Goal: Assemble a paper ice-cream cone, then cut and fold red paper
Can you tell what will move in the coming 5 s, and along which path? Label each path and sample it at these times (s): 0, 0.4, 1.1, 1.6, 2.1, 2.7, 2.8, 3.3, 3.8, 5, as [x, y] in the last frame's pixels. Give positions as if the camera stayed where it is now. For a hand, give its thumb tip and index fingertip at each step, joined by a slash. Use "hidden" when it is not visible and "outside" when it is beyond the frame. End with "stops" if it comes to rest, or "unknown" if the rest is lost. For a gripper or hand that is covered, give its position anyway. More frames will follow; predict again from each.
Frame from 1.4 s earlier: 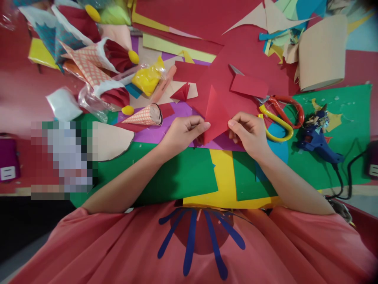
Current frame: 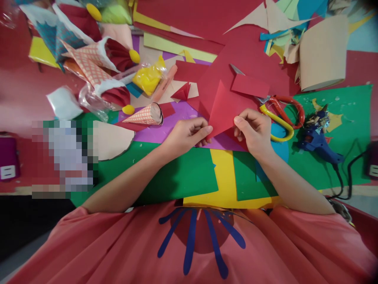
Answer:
red paper triangle: [224, 110] [225, 108] [227, 108] [228, 108] [228, 107] [229, 107] [228, 107] [229, 110] [212, 153] [215, 135]
left hand: [218, 127]/[206, 138] [218, 128]/[206, 139] [220, 130]/[207, 140] [220, 131]/[207, 141] [219, 132]/[208, 141] [218, 131]/[207, 141] [218, 133]/[207, 142] [216, 132]/[207, 138] [215, 141]/[204, 146] [211, 127]/[209, 133]
right hand: [232, 114]/[238, 129] [234, 113]/[239, 128] [236, 111]/[242, 126] [237, 110]/[241, 126] [239, 109]/[243, 124] [239, 110]/[242, 125] [238, 110]/[242, 125] [239, 111]/[241, 125] [214, 141]/[220, 141] [228, 119]/[223, 127]

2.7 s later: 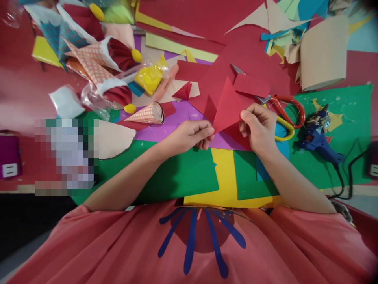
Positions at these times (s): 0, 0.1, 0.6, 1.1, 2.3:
red paper triangle: [230, 106] [230, 106] [230, 110] [213, 152] [216, 134]
left hand: [219, 130]/[208, 140] [219, 132]/[209, 141] [217, 131]/[208, 137] [216, 140]/[205, 145] [212, 126]/[210, 132]
right hand: [240, 109]/[243, 124] [239, 109]/[243, 124] [240, 110]/[242, 124] [215, 139]/[221, 140] [229, 118]/[224, 126]

